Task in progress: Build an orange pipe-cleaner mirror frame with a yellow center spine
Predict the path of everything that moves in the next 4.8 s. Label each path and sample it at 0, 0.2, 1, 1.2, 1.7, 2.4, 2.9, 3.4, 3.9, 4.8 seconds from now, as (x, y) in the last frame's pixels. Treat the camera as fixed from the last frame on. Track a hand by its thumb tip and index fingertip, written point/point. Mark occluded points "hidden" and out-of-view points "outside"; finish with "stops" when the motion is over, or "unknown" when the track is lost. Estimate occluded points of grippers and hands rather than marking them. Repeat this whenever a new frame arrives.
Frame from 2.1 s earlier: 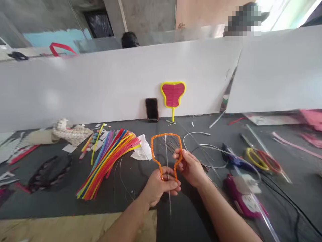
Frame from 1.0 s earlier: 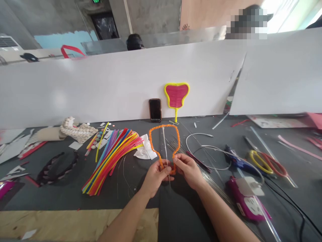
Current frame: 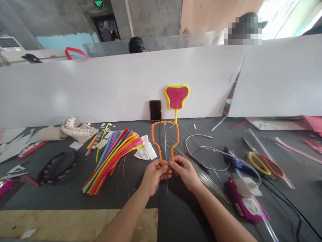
orange pipe-cleaner frame with wire spine: (166, 143) (163, 141) (181, 156) (176, 162) (165, 183) (166, 190) (166, 191) (165, 191) (169, 189) (165, 165)
left hand: (170, 165)/(167, 164) (168, 163)/(165, 163) (178, 186)/(176, 183) (163, 183)/(163, 169) (161, 156)/(164, 150) (159, 161)/(164, 161) (162, 162)/(167, 163) (161, 163)/(165, 164) (162, 165)/(164, 159) (152, 167)/(152, 169)
right hand: (170, 161)/(171, 164) (173, 157)/(170, 161) (199, 144)/(195, 140) (191, 151)/(189, 147) (174, 161)/(170, 156) (171, 160)/(168, 157) (169, 162)/(167, 161) (169, 161)/(167, 163) (172, 159)/(168, 159) (181, 173)/(177, 164)

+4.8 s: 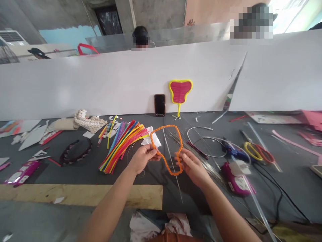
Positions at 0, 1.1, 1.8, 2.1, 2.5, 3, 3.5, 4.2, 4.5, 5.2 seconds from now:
orange pipe-cleaner frame with wire spine: (169, 149) (180, 161) (180, 159) (181, 160) (179, 161) (179, 161) (177, 157) (168, 145) (164, 140) (167, 146)
left hand: (158, 150)/(157, 152) (168, 154)/(167, 157) (168, 153)/(167, 158) (168, 155)/(167, 157) (167, 155)/(164, 159) (168, 155)/(167, 161) (167, 152)/(166, 158) (173, 159)/(170, 149) (172, 153)/(165, 150) (175, 158)/(169, 155)
right hand: (183, 155)/(179, 150) (172, 166)/(170, 167) (172, 164)/(172, 167) (171, 164)/(170, 167) (170, 166)/(170, 168) (171, 166)/(171, 168) (173, 160)/(169, 163) (176, 147)/(175, 148) (180, 141)/(179, 138) (177, 151)/(170, 148)

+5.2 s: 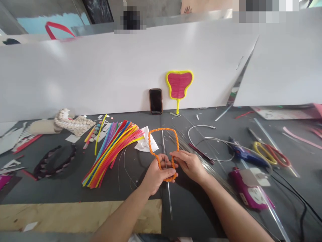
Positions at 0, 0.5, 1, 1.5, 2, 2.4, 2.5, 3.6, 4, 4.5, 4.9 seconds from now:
orange pipe-cleaner frame with wire spine: (165, 152) (166, 152) (167, 151) (172, 155) (166, 160) (165, 160) (165, 158) (169, 154) (168, 154) (165, 152) (163, 151)
left hand: (176, 169)/(167, 163) (177, 168)/(166, 163) (177, 171)/(174, 159) (159, 159)/(177, 165) (175, 170)/(177, 171) (174, 169)/(175, 171) (175, 168)/(174, 171) (154, 148)/(170, 156) (168, 161)/(169, 154) (165, 156)/(166, 151) (160, 152)/(160, 145)
right hand: (178, 157)/(169, 154) (178, 157)/(172, 157) (183, 147)/(178, 149) (187, 146)/(185, 152) (179, 152)/(179, 159) (179, 153)/(178, 159) (178, 154)/(177, 159) (183, 149)/(181, 156) (181, 149)/(180, 156) (172, 158)/(171, 160) (170, 160)/(169, 163)

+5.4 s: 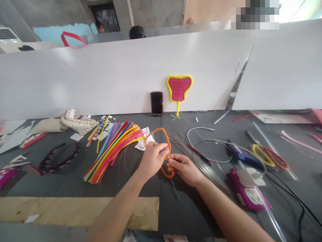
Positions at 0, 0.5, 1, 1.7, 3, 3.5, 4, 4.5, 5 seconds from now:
orange pipe-cleaner frame with wire spine: (163, 152) (165, 152) (172, 142) (169, 145) (167, 146) (166, 144) (167, 147) (166, 147) (169, 148)
left hand: (166, 150)/(169, 146) (170, 154)/(175, 156) (161, 145)/(155, 135) (176, 165)/(165, 158) (176, 164)/(164, 160) (174, 162)/(164, 158) (169, 157)/(166, 155) (158, 150)/(158, 152) (163, 154)/(161, 152)
right hand: (169, 159)/(167, 162) (168, 159)/(168, 168) (176, 154)/(174, 158) (173, 153)/(173, 150) (176, 152)/(170, 153) (170, 153)/(169, 154) (171, 152)/(171, 154) (169, 158)/(172, 153) (167, 159)/(172, 154)

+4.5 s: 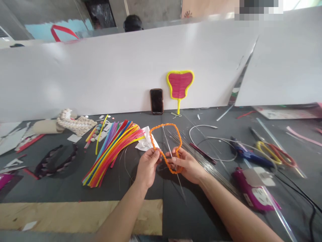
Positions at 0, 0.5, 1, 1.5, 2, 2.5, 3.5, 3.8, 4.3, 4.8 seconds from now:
orange pipe-cleaner frame with wire spine: (169, 147) (171, 148) (172, 150) (170, 150) (167, 152) (175, 173) (171, 179) (172, 183) (174, 180) (172, 173)
left hand: (160, 150)/(160, 152) (166, 155)/(164, 152) (161, 154)/(165, 154) (160, 155)/(165, 156) (158, 146)/(154, 138) (159, 147)/(162, 143) (163, 152)/(165, 152) (167, 156)/(168, 151) (167, 155)/(168, 150) (145, 146)/(145, 141)
right hand: (173, 159)/(175, 153) (170, 160)/(175, 154) (170, 161)/(175, 155) (170, 160)/(175, 155) (174, 152)/(171, 155) (182, 145)/(177, 150) (177, 152)/(174, 153) (175, 153)/(172, 153) (177, 150)/(174, 151) (190, 143)/(184, 142)

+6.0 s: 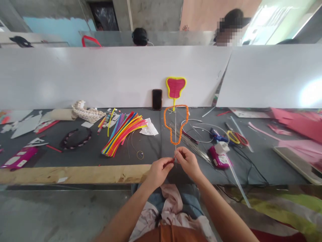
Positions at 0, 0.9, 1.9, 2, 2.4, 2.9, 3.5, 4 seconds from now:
orange pipe-cleaner frame with wire spine: (176, 124) (187, 120) (162, 111) (167, 110) (176, 116) (176, 116) (173, 114) (164, 119)
left hand: (172, 164)/(176, 159) (167, 149)/(170, 148) (166, 133)/(166, 137) (166, 134)/(165, 138) (170, 140)/(168, 143) (171, 140)/(169, 144) (168, 137)/(168, 138) (163, 132)/(162, 133)
right hand: (176, 151)/(176, 155) (171, 144)/(170, 147) (164, 140)/(164, 140) (163, 141)/(164, 141) (177, 123)/(173, 126) (176, 124)/(174, 128) (168, 132)/(167, 134) (161, 137)/(162, 141)

